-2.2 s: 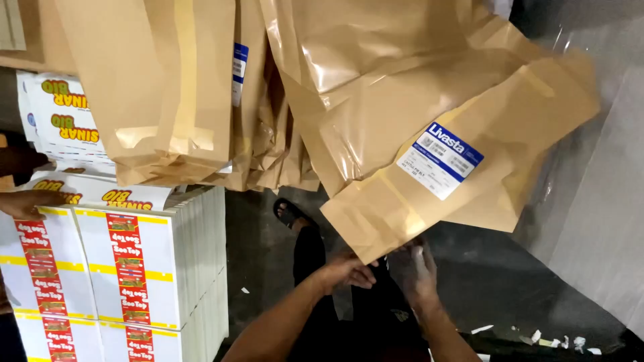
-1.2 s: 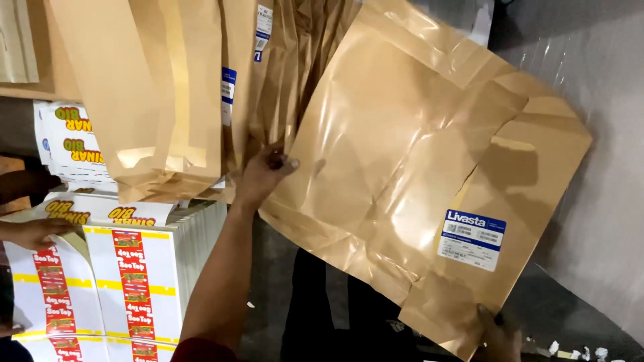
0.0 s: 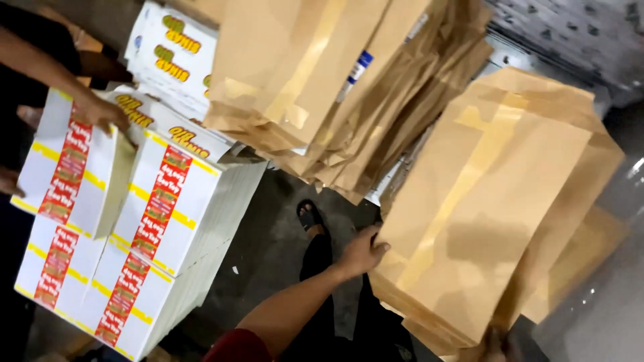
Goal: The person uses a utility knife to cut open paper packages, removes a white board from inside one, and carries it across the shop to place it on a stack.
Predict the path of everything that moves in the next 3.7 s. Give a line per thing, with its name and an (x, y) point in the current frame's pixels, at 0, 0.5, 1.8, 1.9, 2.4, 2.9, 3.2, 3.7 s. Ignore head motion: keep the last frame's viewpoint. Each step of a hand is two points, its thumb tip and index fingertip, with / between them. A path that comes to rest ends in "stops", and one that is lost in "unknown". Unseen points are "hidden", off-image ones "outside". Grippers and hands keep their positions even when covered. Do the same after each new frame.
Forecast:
empty brown paper wrapper: (483, 211) (306, 127) (199, 67) (214, 65) (234, 90) (231, 79) (199, 62) (199, 62)
left hand: (387, 243)/(378, 226) (224, 171)/(214, 150) (190, 101)/(144, 55) (199, 111)/(153, 63) (211, 112)/(172, 63) (203, 88)/(183, 58) (160, 128)/(140, 103) (323, 293)/(323, 246)

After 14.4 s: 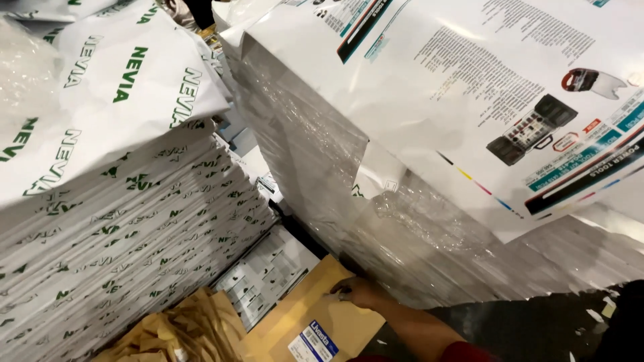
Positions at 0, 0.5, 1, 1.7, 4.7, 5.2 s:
utility knife: (337, 294) (301, 293) (319, 308) (253, 325) hidden (185, 344)
right hand: (341, 299)/(334, 293) (309, 295)/(301, 289) (325, 311)/(318, 306) (256, 324)/(251, 321) (212, 342)/(211, 340) (186, 343)/(181, 343)

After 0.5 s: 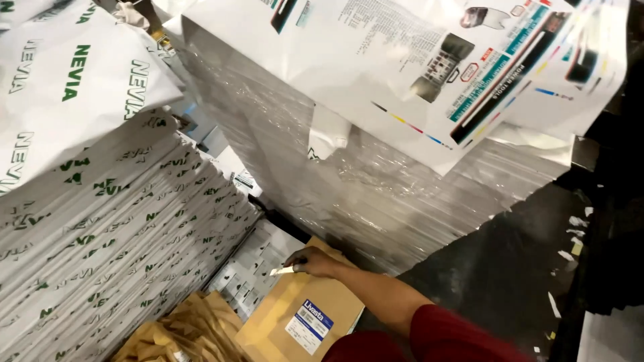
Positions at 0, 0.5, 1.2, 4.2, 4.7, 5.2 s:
utility knife: (289, 269) (306, 282) (245, 306) hidden (180, 334) (179, 338)
right hand: (296, 271)/(288, 266) (313, 284)/(306, 280) (248, 304)/(243, 302) (206, 332)/(205, 331) (180, 332)/(175, 333) (181, 334)/(175, 340)

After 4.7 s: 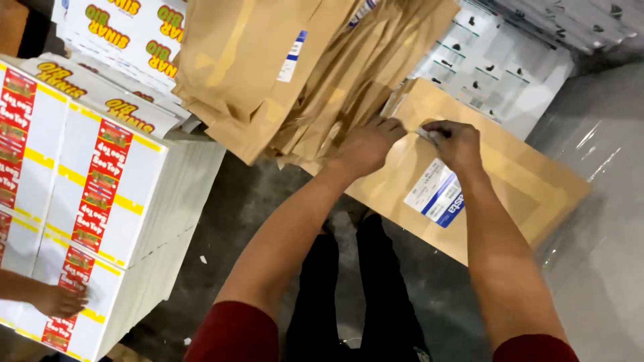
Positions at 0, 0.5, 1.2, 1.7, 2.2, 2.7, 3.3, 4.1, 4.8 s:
utility knife: (429, 135) (429, 140) (408, 173) (408, 186) (406, 192) (413, 243) (490, 282) (495, 238) (533, 221)
left hand: (383, 145)/(399, 132) (418, 125)/(415, 124) (413, 153)/(411, 145) (409, 156)/(409, 151) (413, 160)/(409, 155) (424, 182)/(415, 141) (421, 220)/(394, 164) (414, 219)/(389, 163) (422, 225)/(391, 167)
right hand: (432, 135)/(429, 128) (436, 142)/(425, 133) (407, 175)/(407, 168) (411, 189)/(408, 177) (407, 196)/(405, 183) (422, 249)/(424, 245) (488, 284)/(491, 282) (497, 242)/(500, 239) (509, 225)/(511, 221)

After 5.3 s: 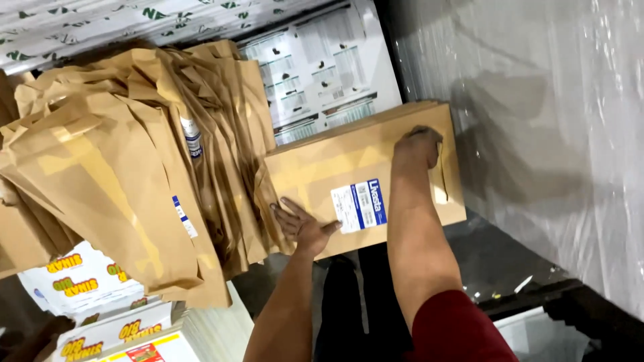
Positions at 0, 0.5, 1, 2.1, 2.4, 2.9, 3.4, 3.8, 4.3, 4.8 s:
brown paper package with Livasta label: (362, 181) (362, 181) (362, 181) (263, 209) (254, 208) (254, 202) (255, 198) (269, 196) (286, 194) (299, 199)
utility knife: (431, 137) (429, 108) (448, 129) (219, 165) (210, 167) (223, 168) (246, 162) (278, 160) (313, 161) (369, 148)
left hand: (342, 220)/(282, 201) (335, 226)/(278, 207) (281, 210)/(243, 199) (186, 194)/(185, 189) (180, 197)/(176, 193) (172, 201)/(168, 199) (167, 208)/(165, 206) (171, 215)/(167, 213) (183, 226)/(181, 224) (191, 243)/(188, 243)
right hand: (434, 128)/(437, 120) (421, 127)/(424, 117) (430, 138)/(439, 125) (223, 161)/(218, 157) (212, 164)/(203, 166) (228, 163)/(221, 172) (252, 154)/(244, 165) (284, 155)/(279, 165) (322, 151)/(313, 160) (378, 139)/(368, 146)

